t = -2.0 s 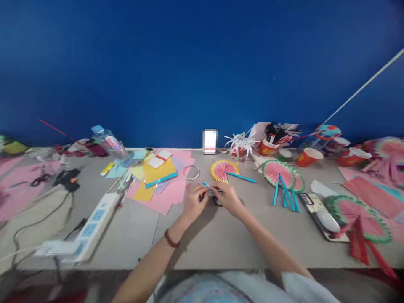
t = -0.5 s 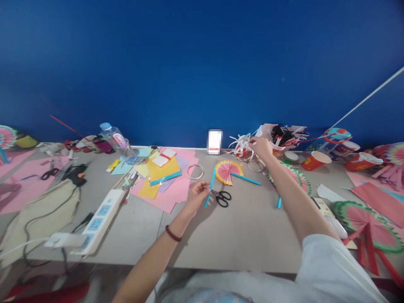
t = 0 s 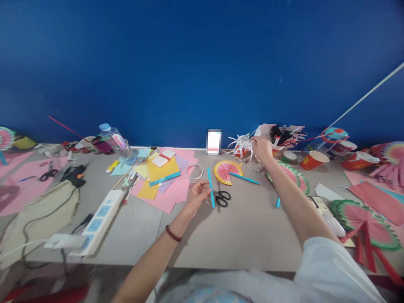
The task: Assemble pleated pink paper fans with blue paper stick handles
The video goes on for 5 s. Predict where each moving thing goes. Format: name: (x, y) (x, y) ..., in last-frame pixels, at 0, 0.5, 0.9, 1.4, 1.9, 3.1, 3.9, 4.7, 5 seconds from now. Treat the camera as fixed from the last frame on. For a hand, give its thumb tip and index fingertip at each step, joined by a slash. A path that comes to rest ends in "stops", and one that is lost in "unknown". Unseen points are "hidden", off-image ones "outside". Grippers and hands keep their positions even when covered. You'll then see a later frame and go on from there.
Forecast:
pink pleated paper fan with yellow rim: (229, 173) (229, 173) (229, 173) (229, 173) (229, 170) (220, 188) (220, 189) (221, 184) (215, 183)
blue paper stick: (211, 187) (212, 187) (216, 191) (245, 179) (242, 177) (236, 185) (229, 186) (233, 182) (227, 186)
left hand: (213, 189)/(209, 184) (214, 190)/(208, 185) (218, 193)/(212, 189) (225, 198)/(228, 193) (228, 182)/(228, 180) (224, 199)/(222, 189) (215, 192)/(208, 176) (219, 190)/(210, 176) (217, 186)/(214, 180)
right hand: (253, 141)/(250, 140) (223, 174)/(221, 176) (218, 195)/(217, 193) (245, 182)/(244, 179) (242, 179)/(242, 181) (239, 190)/(230, 183) (230, 186)/(226, 186) (226, 186)/(226, 182) (223, 189)/(223, 182)

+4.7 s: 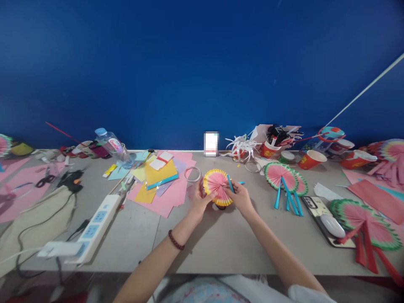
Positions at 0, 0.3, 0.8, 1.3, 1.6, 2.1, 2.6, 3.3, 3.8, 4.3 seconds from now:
pink pleated paper fan with yellow rim: (218, 186) (212, 186) stops
blue paper stick: (230, 184) (225, 188) (220, 193) (223, 195) (226, 196) (227, 195) (228, 197) (227, 198) stops
left hand: (216, 192)/(207, 178) (214, 189)/(211, 183) (207, 185)/(206, 181) (209, 187)/(208, 182) stops
right hand: (223, 188)/(223, 184) (220, 191)/(221, 184) (218, 195)/(214, 192) (222, 194)/(214, 189) (224, 193)/(220, 187) (223, 192)/(218, 190) (223, 193)/(217, 189) (221, 194)/(214, 189) stops

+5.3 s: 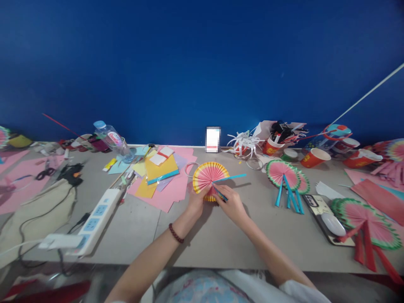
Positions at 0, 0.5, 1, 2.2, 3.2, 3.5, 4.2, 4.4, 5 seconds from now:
pink pleated paper fan with yellow rim: (211, 181) (211, 180) (210, 178) (222, 182) (229, 180) (232, 181) (229, 176) stops
blue paper stick: (223, 196) (222, 196) (223, 204) (222, 218) (217, 211) (219, 195) (218, 189) (218, 190) (216, 206)
left hand: (211, 185)/(207, 178) (214, 186)/(208, 179) (212, 185)/(207, 179) (219, 192)/(222, 190) (223, 196)/(210, 186) (222, 198)/(213, 188) (218, 194)/(213, 191) (219, 194)/(214, 191) (224, 198)/(220, 196)
right hand: (215, 194)/(210, 184) (217, 193)/(213, 184) (216, 192)/(216, 190) (218, 191)/(219, 191) (223, 187)/(223, 186) (224, 186)/(224, 188) (221, 190)/(222, 187) (220, 190)/(221, 189) (225, 186)/(226, 190)

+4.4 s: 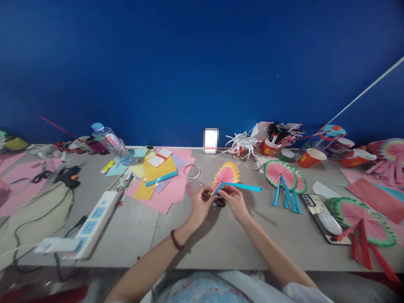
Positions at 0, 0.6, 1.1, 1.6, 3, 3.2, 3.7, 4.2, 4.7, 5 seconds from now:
pink pleated paper fan with yellow rim: (226, 177) (228, 178) (224, 178) (231, 177) (210, 176) (209, 178) (206, 179) (210, 177) (213, 177) (214, 177)
blue paper stick: (216, 191) (214, 207) (213, 208) (216, 205) (203, 200) (200, 205) (199, 204) (204, 204) (207, 203) (208, 203)
left hand: (217, 195)/(213, 192) (222, 199)/(219, 197) (222, 198)/(214, 199) (218, 193)/(213, 192) (207, 185)/(202, 181) (208, 185)/(194, 175) (203, 182)/(193, 175) (205, 184)/(192, 171) (211, 187)/(202, 176) (211, 187)/(204, 180)
right hand: (218, 191)/(219, 189) (223, 187)/(224, 190) (218, 191)/(221, 192) (225, 186)/(225, 185) (225, 191)/(225, 190) (223, 194)/(224, 193) (215, 203)/(210, 203) (213, 202)/(208, 200) (209, 201)/(209, 198) (210, 200)/(209, 199)

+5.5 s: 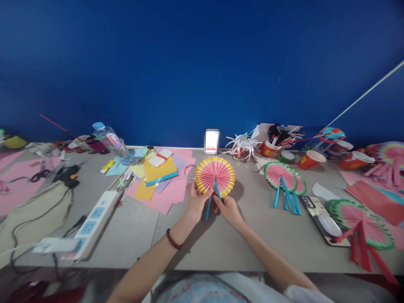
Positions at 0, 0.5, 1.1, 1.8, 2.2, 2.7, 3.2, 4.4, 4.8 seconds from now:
pink pleated paper fan with yellow rim: (215, 177) (211, 177) (210, 176) (208, 175) (206, 176) (212, 175) (223, 169) stops
blue paper stick: (209, 203) (213, 205) (217, 205) (224, 187) (220, 198) (215, 197) (222, 182) (219, 184) (219, 184)
white tape roll: (191, 172) (191, 172) (191, 172) (191, 172) (191, 172) (191, 172) (193, 171) (213, 188) (210, 189)
left hand: (213, 189)/(203, 178) (213, 190)/(206, 181) (213, 188)/(205, 179) (198, 180)/(204, 176) (204, 183)/(204, 177) (205, 180)/(204, 176) (194, 179)/(197, 177) (211, 196)/(211, 186) (210, 194)/(211, 189)
right hand: (212, 196)/(214, 206) (217, 195)/(216, 205) (215, 196)/(212, 195) (225, 191)/(222, 186) (223, 190)/(222, 187) (233, 183)/(231, 184) (237, 181)/(236, 181) (217, 197)/(212, 190) (216, 200)/(210, 188)

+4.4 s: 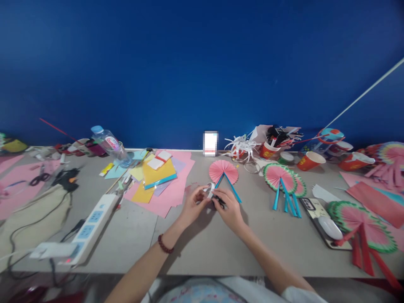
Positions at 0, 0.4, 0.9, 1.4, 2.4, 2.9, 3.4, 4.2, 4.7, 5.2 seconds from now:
black-handled scissors: (218, 200) (217, 202) (216, 201) (229, 222) (232, 196) stops
white tape roll: (210, 191) (207, 192) (203, 192) (199, 191) (202, 199) (204, 201) stops
left hand: (210, 198)/(210, 189) (209, 197)/(210, 192) (205, 195)/(204, 187) (203, 192)/(200, 186) (207, 198)/(206, 189) (209, 201)/(208, 191) stops
right hand: (216, 199)/(211, 192) (214, 202)/(208, 191) (221, 200)/(219, 201) (239, 222)/(235, 222) (235, 200)/(232, 197) (235, 199)/(232, 197) (235, 199)/(232, 197) (235, 199)/(232, 198) stops

